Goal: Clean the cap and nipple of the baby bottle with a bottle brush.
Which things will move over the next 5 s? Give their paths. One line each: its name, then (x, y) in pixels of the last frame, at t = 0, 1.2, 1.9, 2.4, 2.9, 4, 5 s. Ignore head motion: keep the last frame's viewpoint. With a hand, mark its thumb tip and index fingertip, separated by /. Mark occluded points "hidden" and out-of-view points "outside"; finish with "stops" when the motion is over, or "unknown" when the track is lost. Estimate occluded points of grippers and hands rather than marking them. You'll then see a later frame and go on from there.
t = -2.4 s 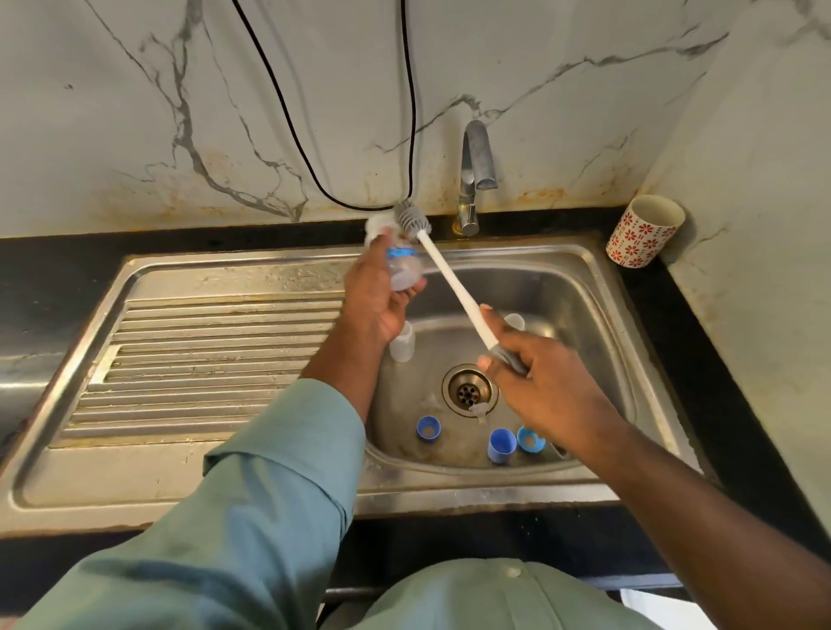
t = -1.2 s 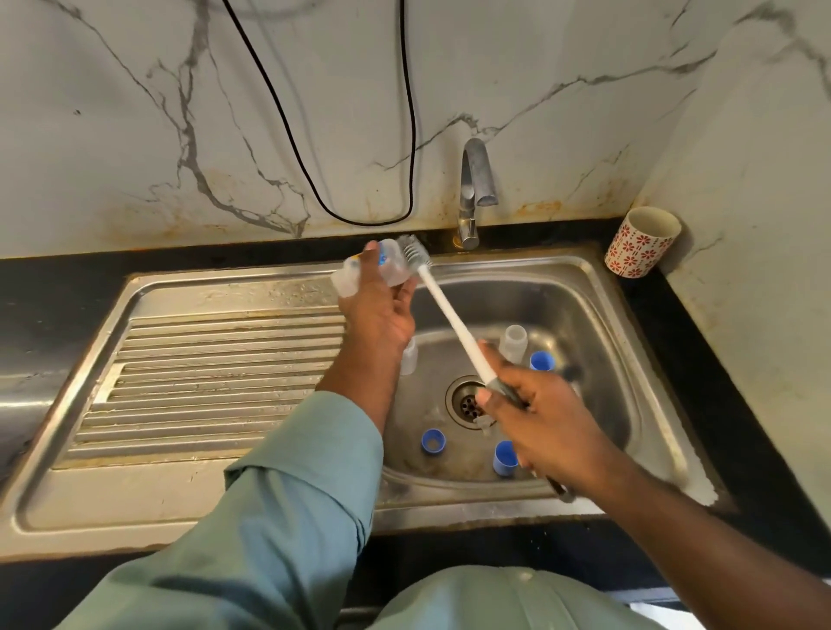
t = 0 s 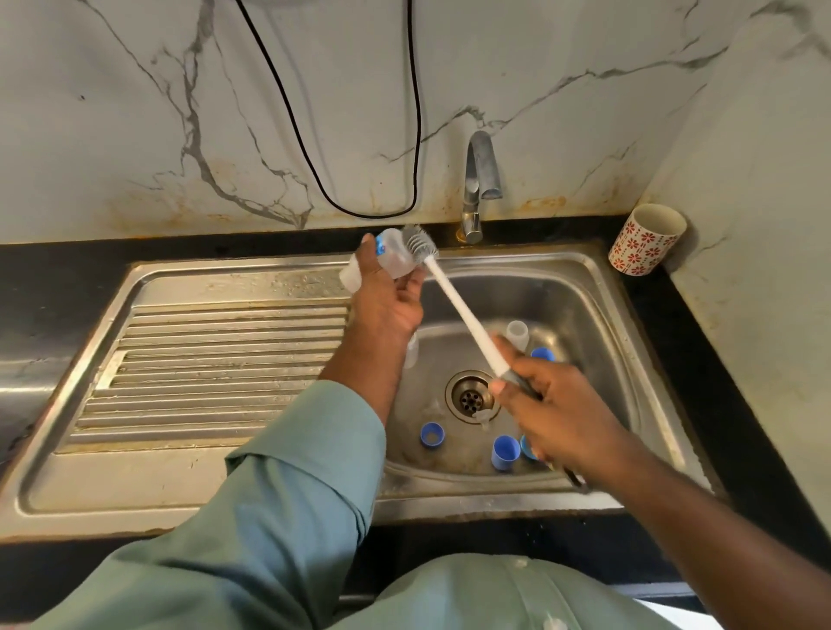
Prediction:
white and grey bottle brush: (488, 349) (487, 336) (520, 353) (537, 354) (550, 341) (536, 369) (502, 364)
clear baby bottle with blue print: (379, 260) (378, 251) (446, 288) (473, 416) hidden (464, 448) (464, 448)
periwinkle blue screw ring: (431, 435) (431, 435) (431, 435) (431, 435) (431, 435) (425, 364) (369, 318)
left hand: (379, 233)/(386, 258) (380, 225)/(380, 253) (459, 272)/(436, 272) (469, 435)/(482, 403) (466, 455)/(486, 427) (428, 359)/(422, 357) (365, 308)/(376, 317)
right hand: (491, 378)/(485, 330) (489, 367)/(489, 311) (519, 371)/(514, 350) (537, 373)/(536, 339) (549, 359)/(543, 334) (539, 391)/(529, 358) (531, 371)/(510, 363)

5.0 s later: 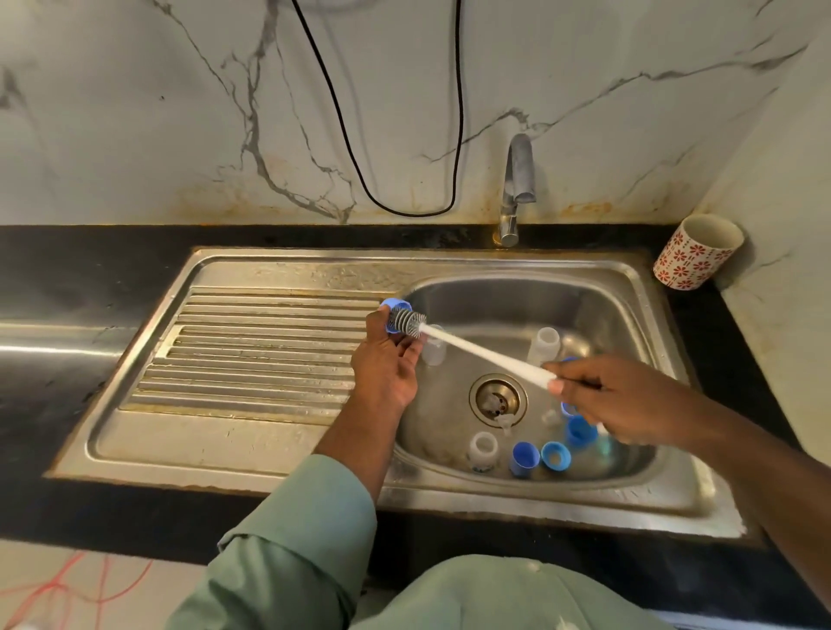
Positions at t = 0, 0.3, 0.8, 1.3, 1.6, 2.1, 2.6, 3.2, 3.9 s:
white and grey bottle brush: (519, 369) (534, 349) (483, 357) (458, 363) (458, 340) (449, 355) (439, 338) (460, 311) (457, 304)
periwinkle blue screw ring: (395, 313) (399, 309) (377, 299) (368, 284) (365, 270) (361, 276) (358, 270) (356, 270) (345, 267)
left hand: (392, 304)/(403, 313) (399, 302)/(408, 309) (366, 284)/(385, 295) (364, 275)/(379, 281) (358, 260)/(374, 267) (350, 264)/(369, 273) (356, 258)/(364, 269) (353, 258)/(362, 267) (340, 255)/(350, 260)
right hand: (548, 379)/(528, 369) (566, 367)/(550, 365) (505, 373)/(495, 359) (476, 374)/(475, 388) (479, 355)/(472, 369) (469, 365)/(465, 384) (455, 345)/(463, 358) (482, 337)/(482, 307) (475, 323)/(479, 301)

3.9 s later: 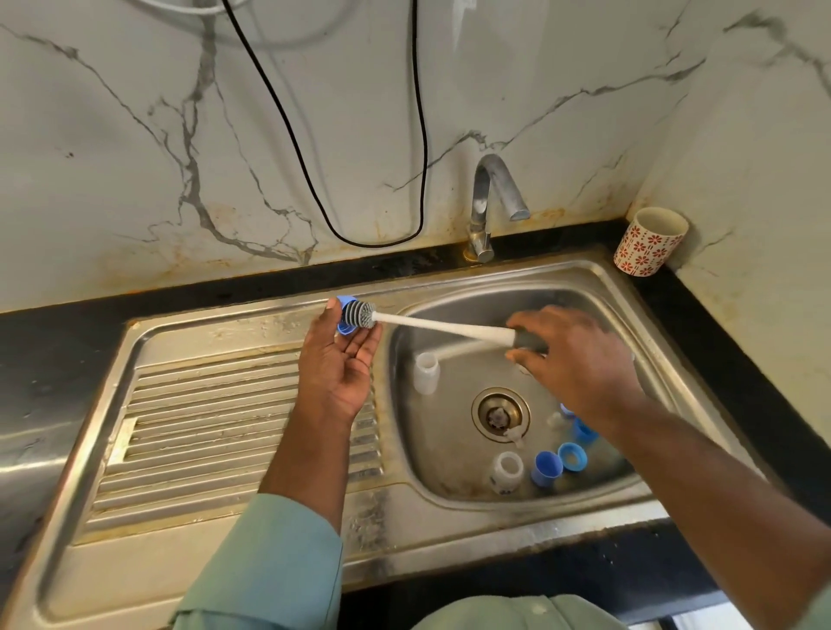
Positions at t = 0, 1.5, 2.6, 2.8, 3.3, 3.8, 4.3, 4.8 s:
white and grey bottle brush: (483, 333) (480, 341) (489, 358) (491, 352) (489, 352) (498, 373) (490, 376) (462, 371)
periwinkle blue screw ring: (345, 314) (346, 317) (358, 323) (360, 328) (358, 328) (364, 330) (342, 329) (352, 317)
left hand: (340, 303)/(344, 306) (343, 308)/(353, 315) (354, 316)/(362, 322) (356, 319)/(362, 327) (356, 318)/(364, 322) (362, 321)/(368, 325) (339, 315)/(337, 313) (351, 303)/(341, 308)
right hand: (507, 349)/(505, 325) (510, 352)/(499, 349) (511, 366)/(507, 378) (514, 363)/(514, 379) (515, 357)/(525, 378) (522, 372)/(529, 382) (516, 401)/(491, 377) (478, 391)/(482, 409)

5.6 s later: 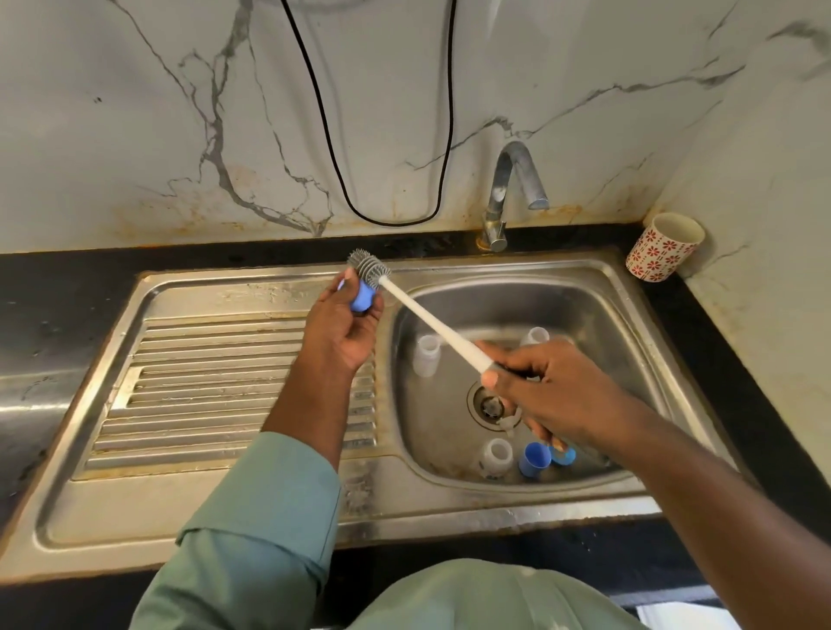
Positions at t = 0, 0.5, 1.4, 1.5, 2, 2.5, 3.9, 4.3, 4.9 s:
white and grey bottle brush: (471, 353) (473, 358) (468, 373) (469, 362) (461, 374) (483, 379) (489, 380) (509, 370) (538, 365)
periwinkle blue screw ring: (360, 294) (361, 304) (339, 300) (356, 301) (347, 312) (363, 305) (365, 304) (398, 303) (398, 290)
left hand: (359, 274)/(361, 271) (361, 286)/(365, 288) (336, 284)/(338, 280) (350, 285)/(345, 284) (346, 294)/(344, 288) (367, 289)/(373, 293) (371, 293)/(361, 290) (401, 290)/(405, 287) (428, 298)/(419, 298)
right hand: (487, 371)/(473, 361) (489, 379)/(472, 364) (479, 390)/(463, 366) (477, 379)/(462, 356) (466, 388)/(458, 384) (486, 392)/(479, 390) (506, 409)/(494, 371) (523, 398)/(510, 360) (554, 390)/(540, 356)

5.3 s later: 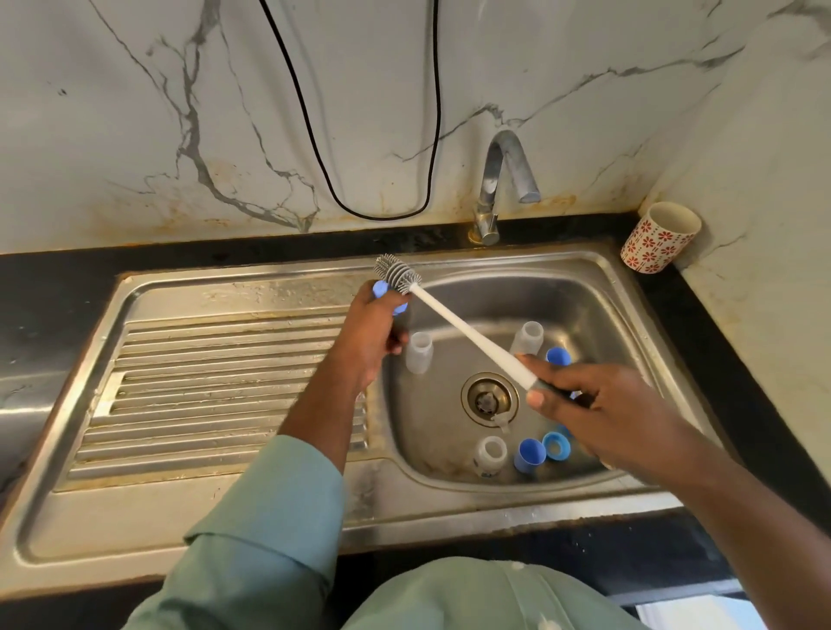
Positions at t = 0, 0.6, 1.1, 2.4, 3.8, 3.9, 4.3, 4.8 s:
white and grey bottle brush: (514, 369) (485, 383) (484, 392) (494, 400) (573, 375) (577, 374) (588, 352) (609, 350)
periwinkle blue screw ring: (390, 296) (388, 300) (382, 308) (373, 298) hidden hidden (427, 439) (427, 439)
left hand: (402, 293)/(405, 295) (375, 275)/(399, 291) (368, 283)/(391, 296) (366, 286)/(389, 299) (439, 421)/(441, 409) (437, 428)/(437, 416) (558, 422)/(547, 406) (555, 442)/(546, 435)
right hand: (528, 391)/(514, 351) (502, 412)/(487, 373) (499, 415)/(481, 402) (508, 428)/(494, 418) (584, 391)/(570, 377) (587, 389)/(574, 377) (600, 366)/(588, 349) (619, 366)/(608, 343)

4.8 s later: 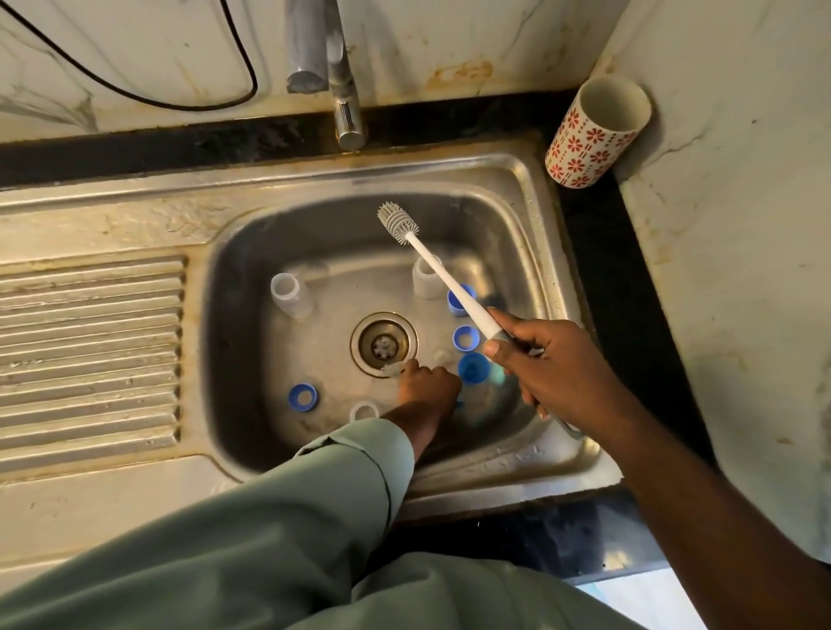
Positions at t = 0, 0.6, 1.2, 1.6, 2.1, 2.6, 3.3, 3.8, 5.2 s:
white and grey bottle brush: (480, 317) (393, 382) (289, 425) (342, 397) (356, 384) (361, 338) (342, 413) (368, 416) (390, 410)
turquoise screw ring: (454, 404) (209, 337) (34, 380) (44, 370) (75, 331) (84, 303) (57, 317) (103, 378) (87, 405)
left hand: (447, 396)/(442, 385) (212, 303)/(242, 310) (55, 322)/(76, 311) (18, 329)/(49, 290) (52, 290)/(82, 262) (57, 268)/(92, 244) (32, 275)/(64, 243) (92, 330)/(96, 302) (76, 339)/(122, 330)
right hand: (488, 341)/(484, 305) (432, 418)/(395, 355) (329, 442)/(296, 403) (377, 415)/(367, 411) (390, 410)/(386, 399) (411, 360)/(374, 297) (385, 429)/(343, 403) (400, 449)/(379, 407) (429, 446)/(417, 401)

